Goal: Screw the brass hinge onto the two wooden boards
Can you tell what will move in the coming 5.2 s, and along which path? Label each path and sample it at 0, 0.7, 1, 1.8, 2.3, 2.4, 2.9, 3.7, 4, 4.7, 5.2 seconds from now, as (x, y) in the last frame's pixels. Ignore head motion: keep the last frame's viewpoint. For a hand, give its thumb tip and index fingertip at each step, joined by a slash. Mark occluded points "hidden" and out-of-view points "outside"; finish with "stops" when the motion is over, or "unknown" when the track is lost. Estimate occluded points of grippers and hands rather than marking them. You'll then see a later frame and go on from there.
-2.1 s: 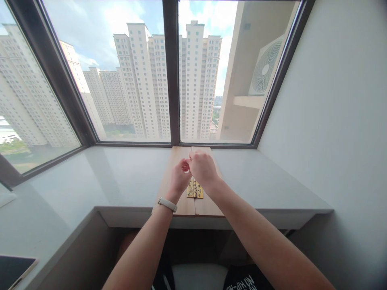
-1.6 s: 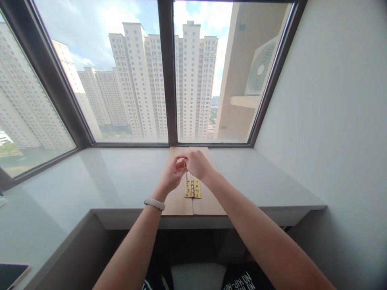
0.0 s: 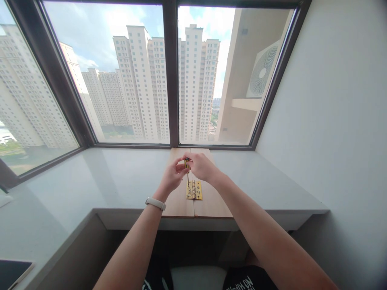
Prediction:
left hand: (190, 169)/(187, 161) (191, 170)/(190, 164) (191, 169)/(192, 164) (190, 170)/(187, 164) (191, 170)/(189, 168) (189, 170)/(186, 169) (191, 170)/(189, 165) (190, 170)/(189, 166) (191, 170)/(188, 165) (189, 170)/(186, 170) (190, 169)/(190, 160)

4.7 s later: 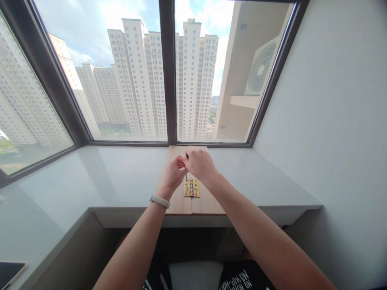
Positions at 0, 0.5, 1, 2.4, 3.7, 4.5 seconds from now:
yellow and black screwdriver: (187, 166) (189, 165) (187, 166) (197, 162) (213, 179) (201, 171)
small metal screw: (186, 183) (187, 182) (187, 182) (185, 173) (179, 175) (179, 175)
left hand: (189, 167)/(185, 167) (189, 166)/(189, 157) (190, 168)/(188, 165) (185, 175)/(186, 177) (177, 191)/(178, 190) (177, 191)/(178, 190)
right hand: (183, 158)/(188, 160) (191, 162)/(185, 158) (185, 157)/(187, 161) (202, 160)/(197, 155) (215, 178)/(217, 176) (205, 157)/(202, 163)

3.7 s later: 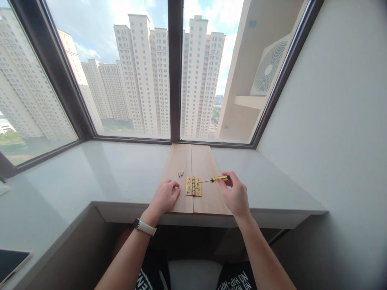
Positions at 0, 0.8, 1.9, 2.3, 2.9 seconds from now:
yellow and black screwdriver: (216, 179) (205, 171) stops
left hand: (179, 189)/(180, 189) (179, 189)/(180, 189) (200, 174)/(201, 168) (208, 170)/(211, 166) (208, 171)/(207, 167)
right hand: (219, 178)/(221, 176) (209, 156)/(207, 163) (203, 151)/(200, 159) (203, 153)/(208, 160) (206, 162)/(206, 165)

